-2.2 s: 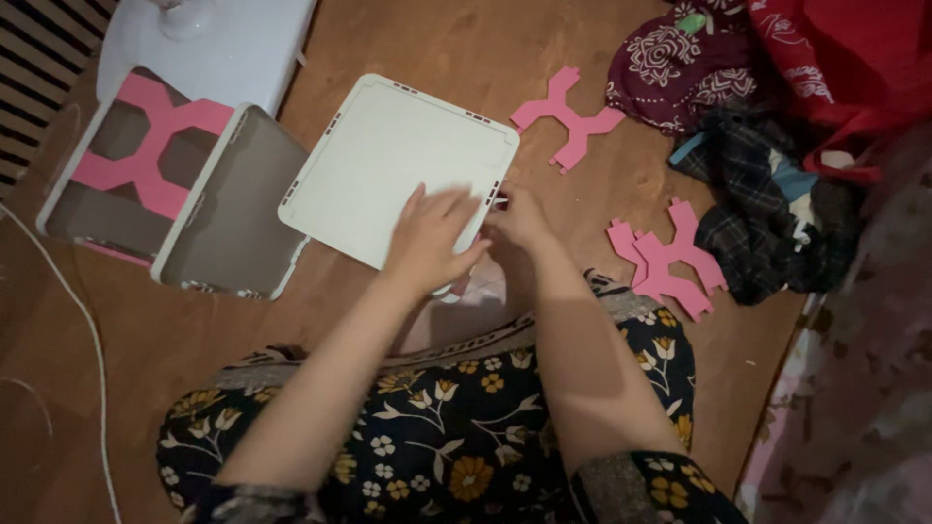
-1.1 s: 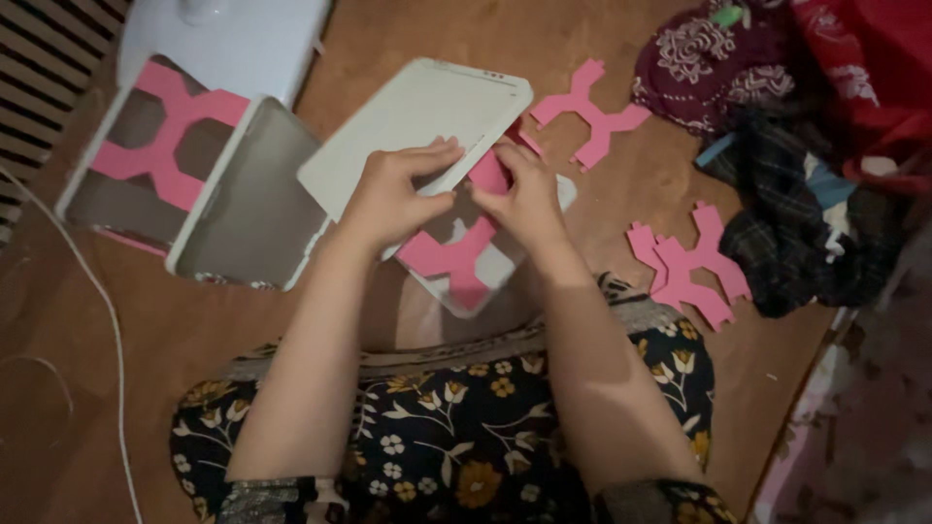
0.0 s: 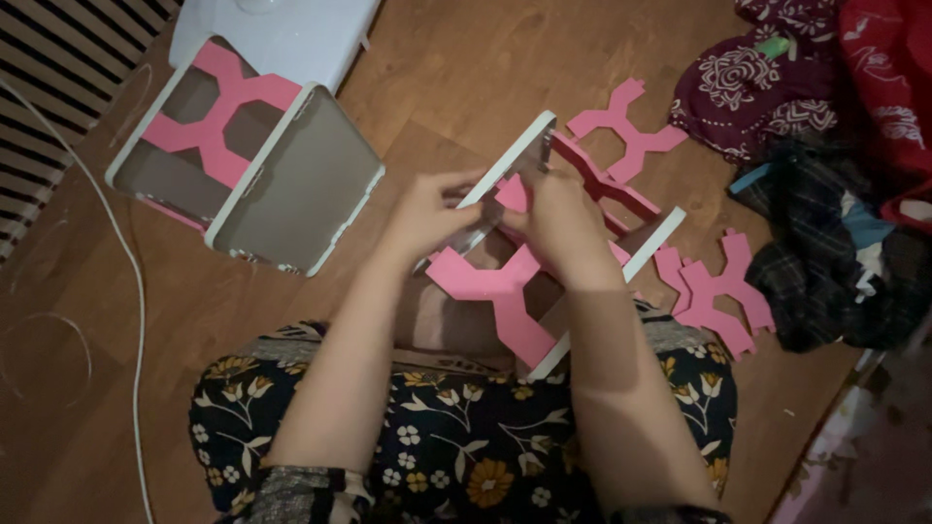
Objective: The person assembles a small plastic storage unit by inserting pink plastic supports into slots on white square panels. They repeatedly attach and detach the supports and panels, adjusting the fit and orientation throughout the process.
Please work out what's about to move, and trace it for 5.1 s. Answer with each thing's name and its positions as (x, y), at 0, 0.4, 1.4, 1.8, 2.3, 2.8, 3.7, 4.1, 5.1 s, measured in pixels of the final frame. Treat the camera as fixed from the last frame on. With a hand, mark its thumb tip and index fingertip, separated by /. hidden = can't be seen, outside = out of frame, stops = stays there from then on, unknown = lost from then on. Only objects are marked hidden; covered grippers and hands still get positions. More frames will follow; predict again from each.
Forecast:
white shelf unit with pink supports: (542, 247) (534, 244) (540, 235) (546, 234) (542, 233) (541, 230) (534, 236) (532, 222) (478, 188)
left hand: (478, 209)/(485, 172) (475, 194)/(479, 163) (457, 227)/(463, 188) (474, 259)/(460, 179) (459, 249)/(459, 183) (442, 243)/(460, 188) (445, 243)/(460, 192) (442, 231)/(454, 174) (558, 280)/(551, 225)
right hand: (489, 214)/(519, 179) (490, 218)/(513, 185) (504, 193)/(525, 148) (505, 192)/(521, 143) (504, 194)/(525, 147) (502, 189)/(524, 145) (500, 193)/(531, 170) (500, 177)/(532, 133) (574, 214)/(576, 183)

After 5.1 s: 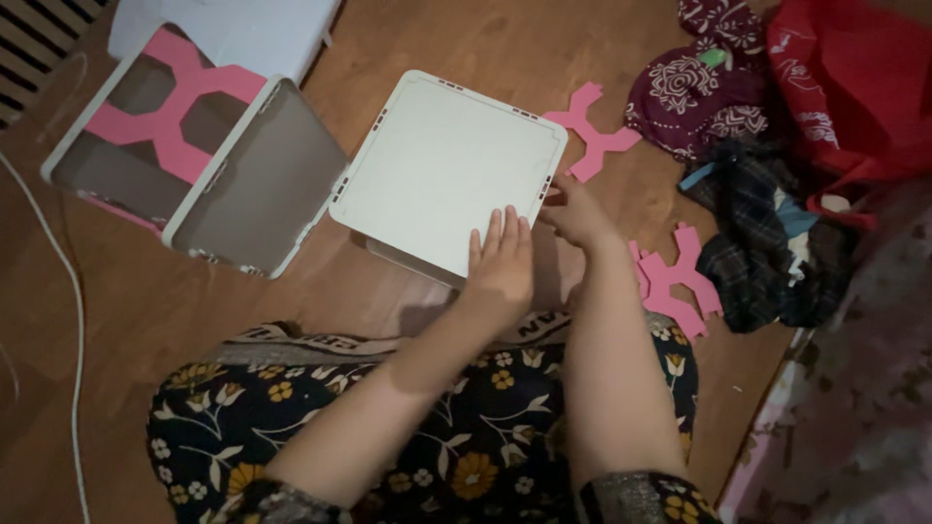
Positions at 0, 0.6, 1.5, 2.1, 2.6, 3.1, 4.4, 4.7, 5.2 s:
white shelf unit with pink supports: (449, 182) (446, 188) (445, 167) (481, 187) (491, 172) (429, 183) (455, 171) (465, 172) (468, 167)
left hand: (528, 271)/(521, 218) (354, 200)/(343, 183) (352, 185)/(345, 176) (430, 241)/(440, 242) (463, 260)/(463, 251) (463, 252)/(463, 248) (422, 241)/(420, 236) (406, 225)/(404, 226) (416, 230)/(415, 218)
right hand: (541, 208)/(542, 179) (556, 115)/(554, 148) (544, 180)/(531, 211) (539, 162)/(593, 140) (522, 228)/(518, 219) (529, 207)/(513, 203) (539, 141)/(531, 186) (536, 160)/(530, 199) (456, 127)/(456, 170)

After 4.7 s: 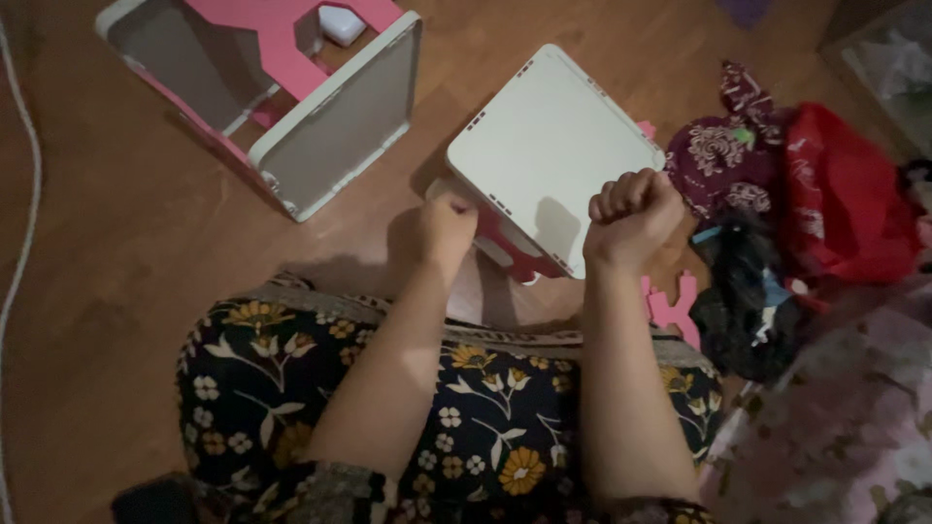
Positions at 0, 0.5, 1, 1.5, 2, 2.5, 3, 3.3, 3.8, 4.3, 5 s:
white shelf unit with pink supports: (550, 167) (546, 163) (546, 161) (549, 163) (546, 148) (558, 164) (555, 160) (552, 150) (555, 156) (541, 159) (563, 145)
left hand: (474, 203)/(469, 203) (475, 209)/(472, 196) (476, 207)/(477, 197) (474, 210)/(475, 199) (466, 203)/(469, 205) (463, 203)/(464, 201) (476, 173)/(460, 156) (469, 179)/(451, 163) (455, 166)/(444, 156) (462, 175)/(428, 154) (588, 274)/(590, 205)
right hand: (659, 180)/(639, 214) (609, 129)/(592, 169) (555, 116)/(549, 148) (546, 140)/(526, 172) (616, 197)/(592, 229) (628, 217)/(613, 244) (596, 221)/(599, 217) (573, 192)/(626, 173) (501, 205)/(552, 163) (642, 194)/(640, 181) (657, 326)/(671, 319)

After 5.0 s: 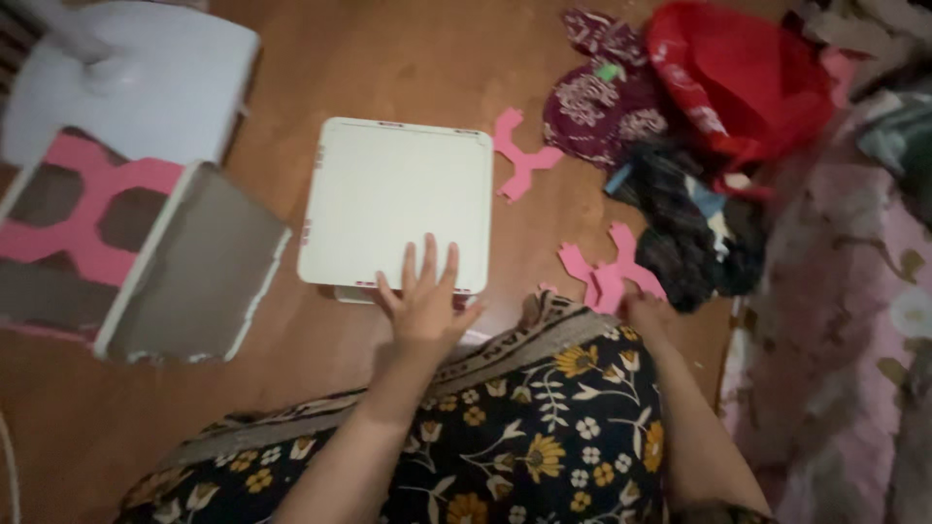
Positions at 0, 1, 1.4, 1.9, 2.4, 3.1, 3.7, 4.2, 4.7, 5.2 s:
white shelf unit with pink supports: (398, 208) (358, 236) (381, 235) (383, 233) (383, 233) (381, 236) (380, 221) (359, 229) (371, 232) (370, 224)
pink X-shaped plastic support: (622, 271) (528, 122) (525, 138) (503, 153) (488, 154) (485, 161) (487, 176) (484, 193) stops
left hand: (483, 306)/(452, 245) (366, 289)/(272, 271) (350, 294)/(289, 256) (338, 292)/(307, 265) (339, 294)/(309, 266) (337, 297)/(305, 270) (316, 267)/(296, 232) (481, 263)/(441, 210) (483, 255)/(467, 225) (481, 252)/(471, 231)
right hand: (615, 303)/(626, 290) (528, 180)/(531, 149) (523, 187)/(532, 168) (502, 189)/(497, 192) (493, 195)/(489, 201) (488, 202)/(487, 196) (481, 228)/(484, 222) (480, 238)/(482, 242) (493, 289)/(493, 285) (560, 116)/(577, 171)

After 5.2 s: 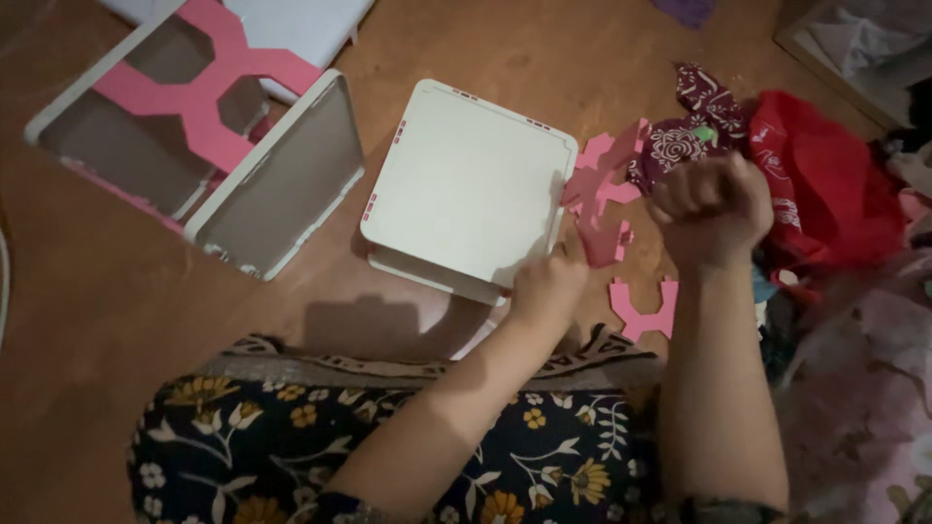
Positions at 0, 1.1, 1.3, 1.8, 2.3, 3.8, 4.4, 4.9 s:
white shelf unit with pink supports: (469, 191) (476, 190) (474, 184) (471, 186) (470, 186) (469, 168) stops
pink X-shaped plastic support: (593, 201) (599, 205) (595, 201) (594, 207) (590, 207) (539, 210) (522, 214) (532, 212)
left hand: (566, 257)/(565, 233) (578, 272)/(571, 236) (576, 286)/(567, 240) (575, 267)/(567, 233) (577, 277)/(564, 237) (485, 258)/(480, 256) stops
right hand: (741, 157)/(722, 216) (721, 147)/(687, 179) (844, 69)/(786, 79) (738, 101)/(698, 75) (594, 161)/(605, 154) (684, 185)/(646, 220) (573, 116)/(565, 152) (636, 106)/(613, 157)

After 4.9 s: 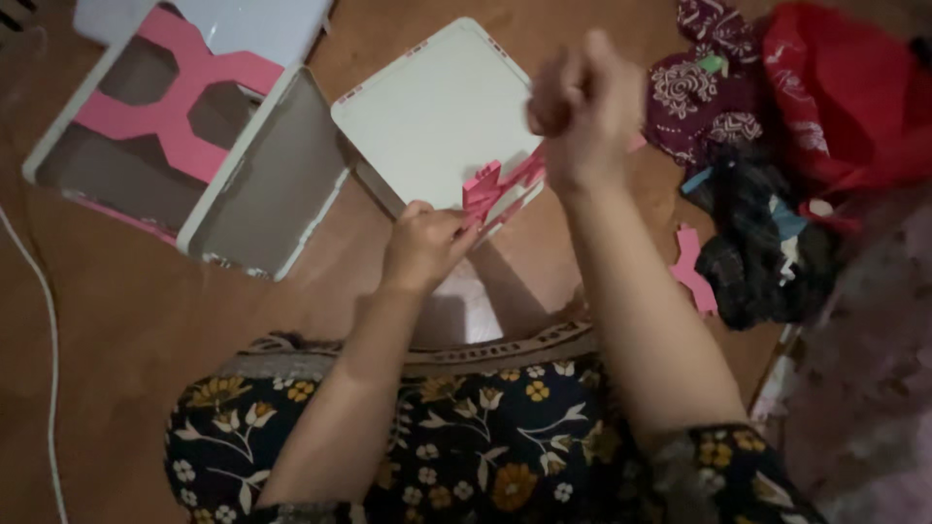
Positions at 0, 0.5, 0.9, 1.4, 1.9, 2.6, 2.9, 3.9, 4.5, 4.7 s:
white shelf unit with pink supports: (441, 131) (441, 131) (441, 131) (441, 131) (441, 131) (441, 131) (441, 131) (441, 131) (441, 131) (455, 118)
pink X-shaped plastic support: (518, 173) (491, 125) (522, 129) (519, 157) (512, 166) (518, 165) (528, 162) (519, 162) (532, 161) (536, 160)
left hand: (477, 227)/(467, 225) (474, 222)/(466, 220) (457, 193)/(419, 166) (468, 210)/(466, 188) (467, 219)/(463, 201) (482, 214)/(466, 221) (485, 216)/(471, 220) (488, 219)/(475, 224) (488, 215)/(470, 221) (491, 209)/(478, 200)
right hand: (599, 40)/(584, 101) (477, 217)/(495, 160) (560, 153)/(556, 137) (553, 146)/(541, 129) (541, 149)/(531, 140) (545, 151)/(531, 141) (613, 116)/(615, 104) (525, 70)/(533, 117) (728, 74)/(655, 92) (631, 89)/(576, 103)

